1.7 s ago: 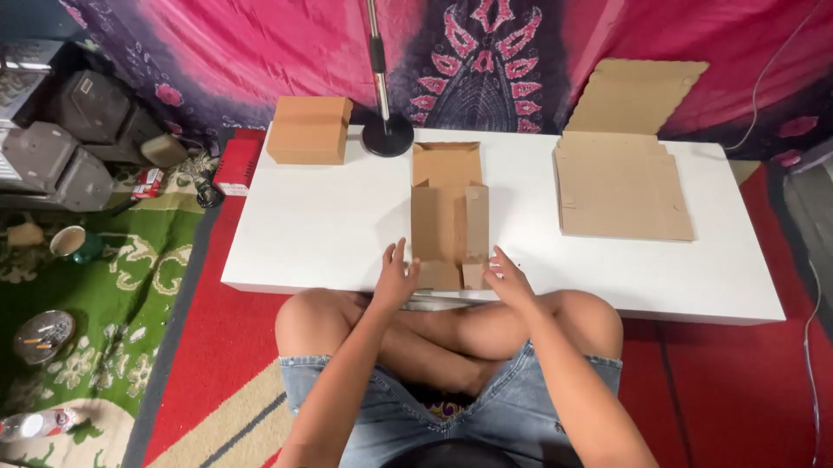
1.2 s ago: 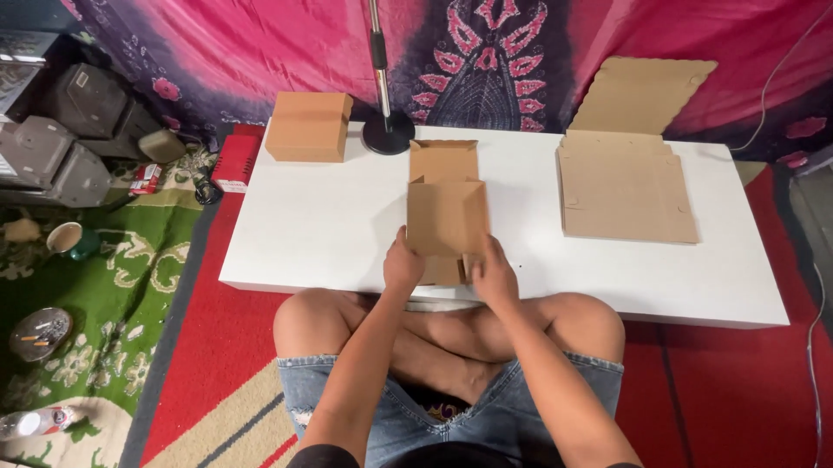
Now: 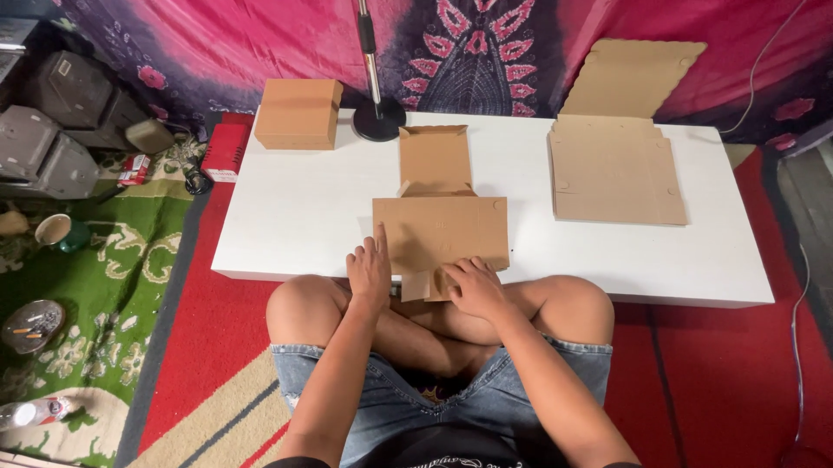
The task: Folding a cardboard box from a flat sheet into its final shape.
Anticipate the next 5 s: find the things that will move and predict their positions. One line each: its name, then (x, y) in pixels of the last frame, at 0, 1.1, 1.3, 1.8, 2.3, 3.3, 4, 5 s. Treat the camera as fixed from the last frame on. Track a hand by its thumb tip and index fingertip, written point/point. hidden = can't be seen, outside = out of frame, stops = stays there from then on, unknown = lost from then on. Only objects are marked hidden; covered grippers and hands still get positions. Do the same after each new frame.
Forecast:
brown cardboard box blank with scalloped lid: (437, 216) (439, 221) (434, 217) (456, 241) (449, 283) (472, 252) (468, 272) (474, 264)
left hand: (381, 259)/(377, 225) (416, 301)/(424, 287) (410, 289)/(401, 279) (391, 311)/(404, 293) (403, 243)/(411, 229) (469, 234)/(462, 215) (478, 243)/(475, 243) (424, 210)/(408, 211)
right hand: (451, 289)/(445, 269) (475, 297)/(487, 279) (474, 292)/(479, 287) (514, 328)/(501, 304) (492, 255)/(481, 242) (508, 223)/(509, 223) (498, 237)/(492, 242) (530, 232)/(537, 232)

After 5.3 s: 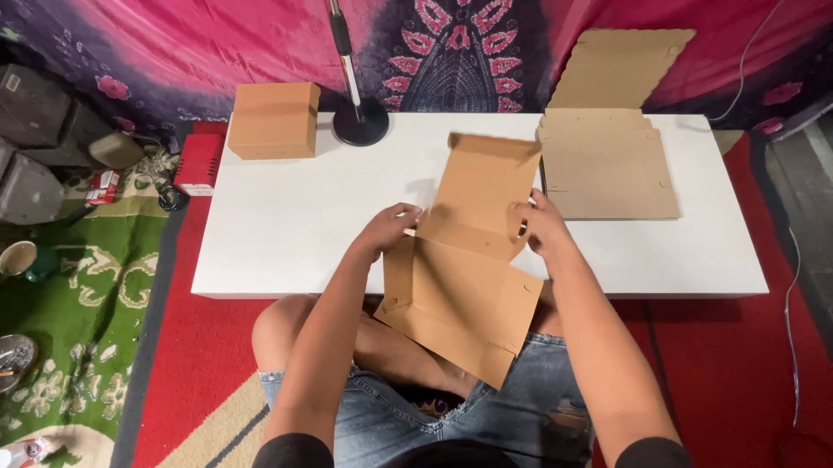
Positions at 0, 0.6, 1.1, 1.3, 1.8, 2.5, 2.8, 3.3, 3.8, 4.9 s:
brown cardboard box blank with scalloped lid: (469, 257) (476, 215) (438, 160) (428, 156) (432, 190) (448, 200) (448, 207) (443, 224) (486, 262) (442, 163)
left hand: (421, 211)/(419, 213) (447, 150)/(434, 139) (404, 85)/(403, 67) (409, 89)/(419, 73) (422, 163)/(423, 150) (452, 253)/(448, 253) (418, 262)/(413, 256) (424, 305)/(394, 260) (336, 302)/(375, 246) (396, 262)/(387, 242)
right hand: (516, 207)/(519, 191) (528, 157)/(527, 138) (532, 182)/(521, 171) (553, 169)/(538, 149) (518, 223)/(518, 221) (500, 268)/(506, 287) (515, 291)/(523, 277) (507, 299)/(497, 287) (609, 328)/(590, 268) (489, 266)/(489, 249)

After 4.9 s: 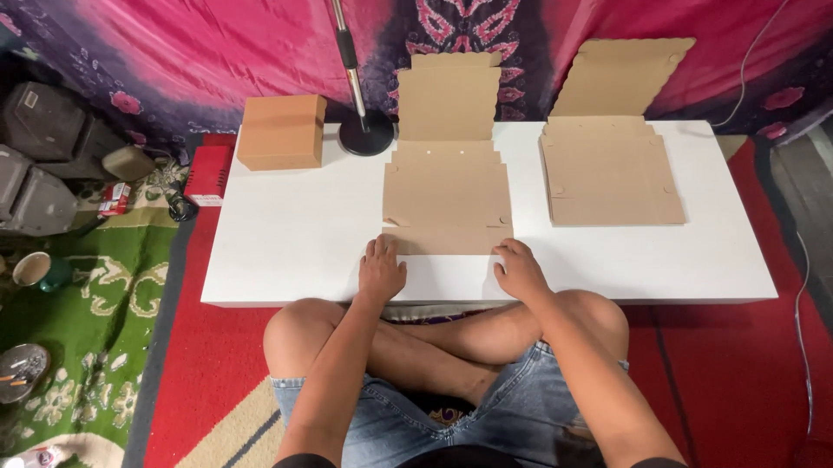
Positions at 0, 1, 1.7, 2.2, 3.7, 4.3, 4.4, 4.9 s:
brown cardboard box blank with scalloped lid: (448, 166) (443, 189) (444, 194) (443, 195) stops
left hand: (403, 264)/(394, 243) (395, 252)/(394, 250) (399, 257)/(400, 239) (389, 261)/(379, 230) (469, 261)/(461, 260) (451, 264)/(452, 264) stops
right hand: (495, 266)/(495, 250) (524, 252)/(526, 241) (515, 254)/(509, 249) (514, 262)/(520, 249) (473, 277)/(473, 275) (467, 268)/(467, 274) stops

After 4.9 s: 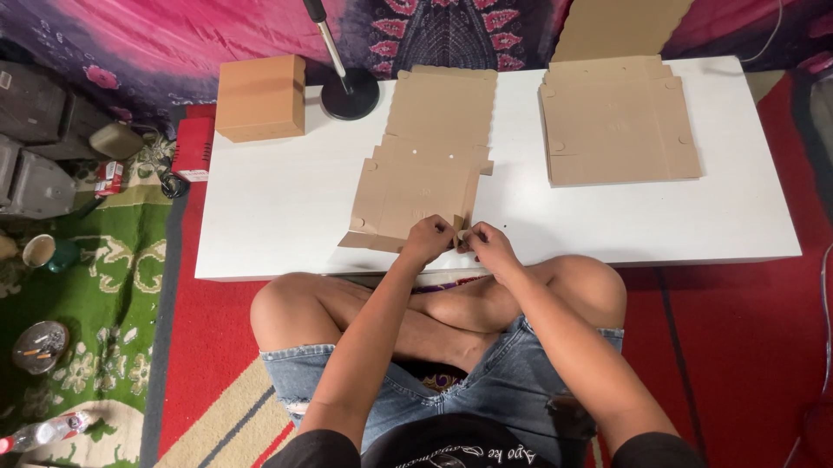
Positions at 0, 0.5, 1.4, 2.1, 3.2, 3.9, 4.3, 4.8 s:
brown cardboard box blank with scalloped lid: (429, 162) (430, 163) (431, 164) (432, 163) (432, 167) (443, 165) (448, 166) (461, 166)
left hand: (452, 231)/(450, 233) (454, 232)/(452, 233) (452, 231)/(452, 233) (451, 236)/(452, 232) (450, 234)/(458, 234) (381, 230)/(378, 226) (395, 234)/(393, 227) (423, 235)/(423, 236)
right hand: (464, 233)/(462, 241) (462, 237)/(462, 243) (463, 240)/(468, 244) (466, 237)/(461, 239) (478, 237)/(484, 248) (480, 219)/(477, 201) (409, 242)/(419, 251) (457, 231)/(463, 243)

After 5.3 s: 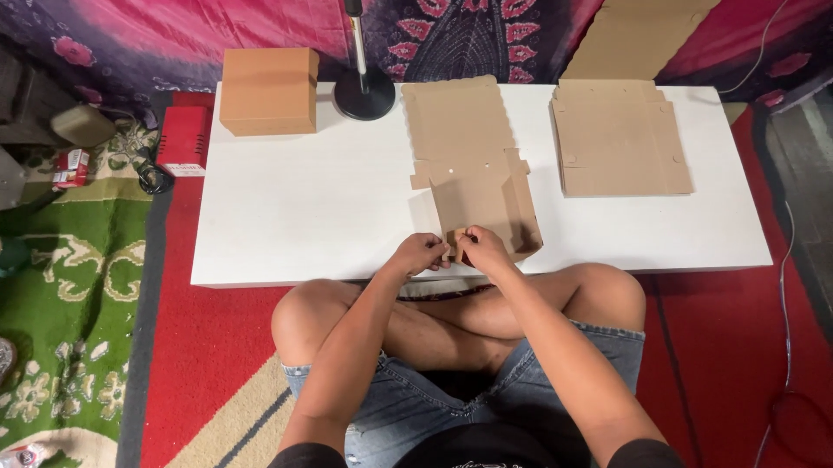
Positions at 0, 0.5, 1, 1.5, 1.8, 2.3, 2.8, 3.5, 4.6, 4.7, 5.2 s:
left hand: (445, 246)/(445, 250) (449, 246)/(447, 247) (451, 247)/(445, 250) (451, 248)/(445, 251) (448, 248)/(446, 250) (452, 250)/(445, 251) (453, 249)/(447, 251) (445, 243)/(448, 251) (422, 266)/(414, 247) (417, 264)/(412, 245) (418, 259)/(413, 245)
right hand: (457, 238)/(461, 241) (455, 236)/(458, 239) (457, 236)/(459, 239) (458, 239)/(458, 239) (459, 252)/(456, 236) (459, 256)/(453, 237) (455, 250)/(452, 237) (454, 248)/(450, 236) (500, 263)/(509, 247) (497, 262)/(508, 251) (495, 260)/(501, 257)

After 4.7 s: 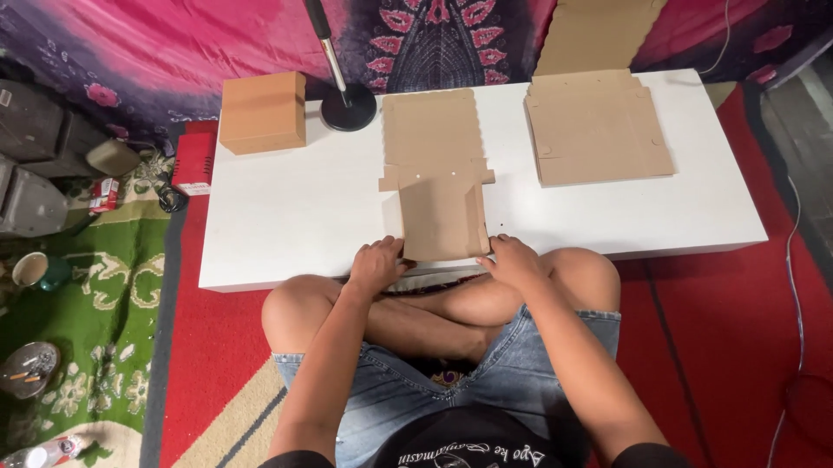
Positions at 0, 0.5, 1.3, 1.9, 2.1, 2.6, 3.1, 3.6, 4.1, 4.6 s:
brown cardboard box blank with scalloped lid: (437, 178) (438, 180) (437, 180) (434, 177) (437, 177) (437, 181) (424, 183) (419, 194) (421, 218) (424, 218)
left hand: (405, 267)/(399, 250) (407, 262)/(403, 250) (406, 264)/(395, 257) (409, 246)/(406, 226) (391, 229)/(385, 208) (377, 232)/(374, 227) (367, 220)/(357, 208) (367, 260)/(373, 253) (389, 249)/(394, 256) (385, 252)/(392, 255)
right hand: (481, 261)/(493, 250) (479, 259)/(487, 257) (482, 262)/(491, 254) (494, 256)/(478, 230) (478, 260)/(467, 248) (483, 253)/(469, 220) (477, 251)/(472, 229) (483, 244)/(477, 233) (509, 223)/(527, 204) (518, 210)/(521, 206)

